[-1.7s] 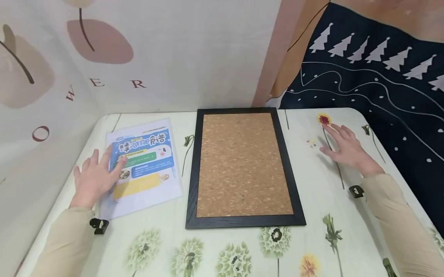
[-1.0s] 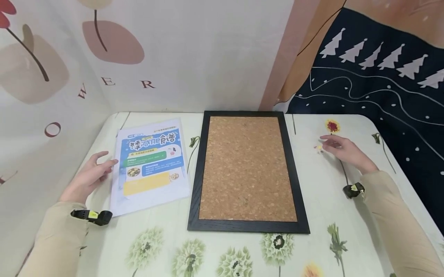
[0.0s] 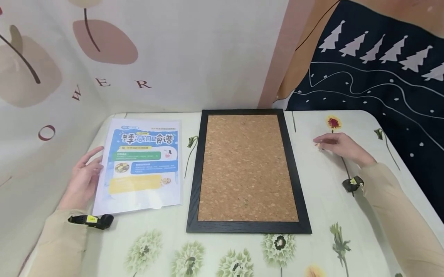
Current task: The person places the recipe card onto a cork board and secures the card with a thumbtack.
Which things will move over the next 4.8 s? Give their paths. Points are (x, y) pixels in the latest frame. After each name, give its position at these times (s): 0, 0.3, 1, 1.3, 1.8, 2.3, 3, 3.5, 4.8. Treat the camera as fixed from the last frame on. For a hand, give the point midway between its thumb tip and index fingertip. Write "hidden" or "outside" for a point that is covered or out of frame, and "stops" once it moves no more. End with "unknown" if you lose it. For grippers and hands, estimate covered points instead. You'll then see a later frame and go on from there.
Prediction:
laminated recipe card: (140, 164) (133, 153) (139, 152) (153, 154) (175, 155) (196, 163) (219, 167) (231, 163) (244, 160)
yellow thumbtack: (319, 145) (317, 144) (318, 143) (316, 137) (302, 124) (291, 116) (281, 114) (266, 113) (240, 117)
left hand: (96, 154) (84, 145) (88, 145) (107, 147) (132, 147) (155, 154) (177, 157) (191, 153) (205, 152)
right hand: (311, 143) (310, 144) (312, 141) (310, 137) (297, 124) (287, 116) (277, 113) (262, 112) (234, 115)

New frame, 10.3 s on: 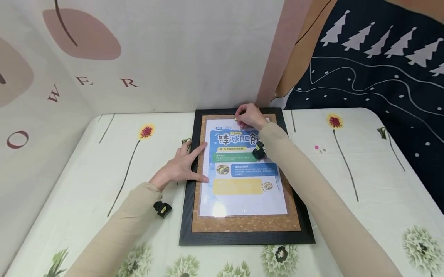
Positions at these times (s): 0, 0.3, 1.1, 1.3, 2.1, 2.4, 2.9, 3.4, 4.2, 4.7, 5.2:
right hand: (230, 117) (229, 118) (235, 118) (240, 118) (259, 125) (269, 128) (290, 133) (305, 134) (319, 142) (320, 148) (318, 148)

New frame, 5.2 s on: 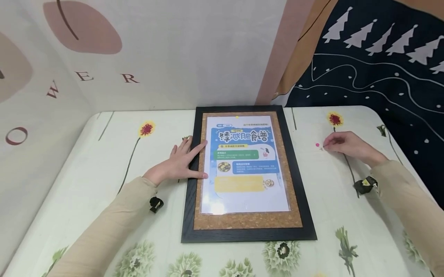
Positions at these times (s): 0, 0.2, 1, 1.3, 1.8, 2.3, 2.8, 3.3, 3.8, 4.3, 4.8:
white thumbtack: (324, 147) (323, 147) (323, 133) (318, 133) (304, 133) (290, 130) (279, 130) (262, 135) (252, 138) (236, 138) (225, 140)
right hand: (319, 146) (317, 146) (320, 129) (316, 129) (301, 129) (285, 127) (272, 129) (257, 135) (246, 138) (231, 138) (219, 141)

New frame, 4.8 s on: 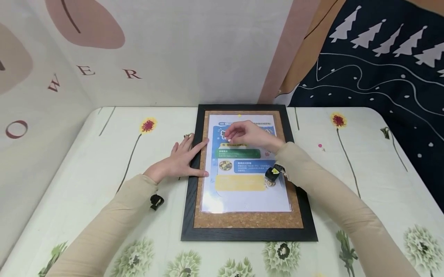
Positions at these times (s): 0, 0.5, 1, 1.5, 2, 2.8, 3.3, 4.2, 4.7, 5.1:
white thumbtack: (227, 138) (219, 145) (210, 150) (207, 152) stops
right hand: (221, 139) (211, 145) (204, 151) (200, 152) stops

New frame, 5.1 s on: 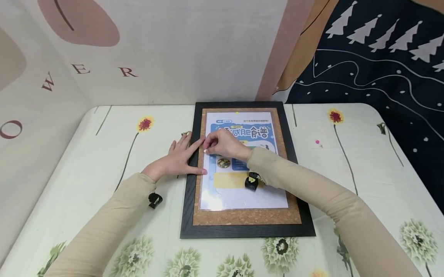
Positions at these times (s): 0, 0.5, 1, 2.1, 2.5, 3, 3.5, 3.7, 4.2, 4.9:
right hand: (199, 152) (198, 152) (198, 152) (199, 150) (200, 150) (200, 152) (199, 150) (204, 147) (232, 150) (270, 146)

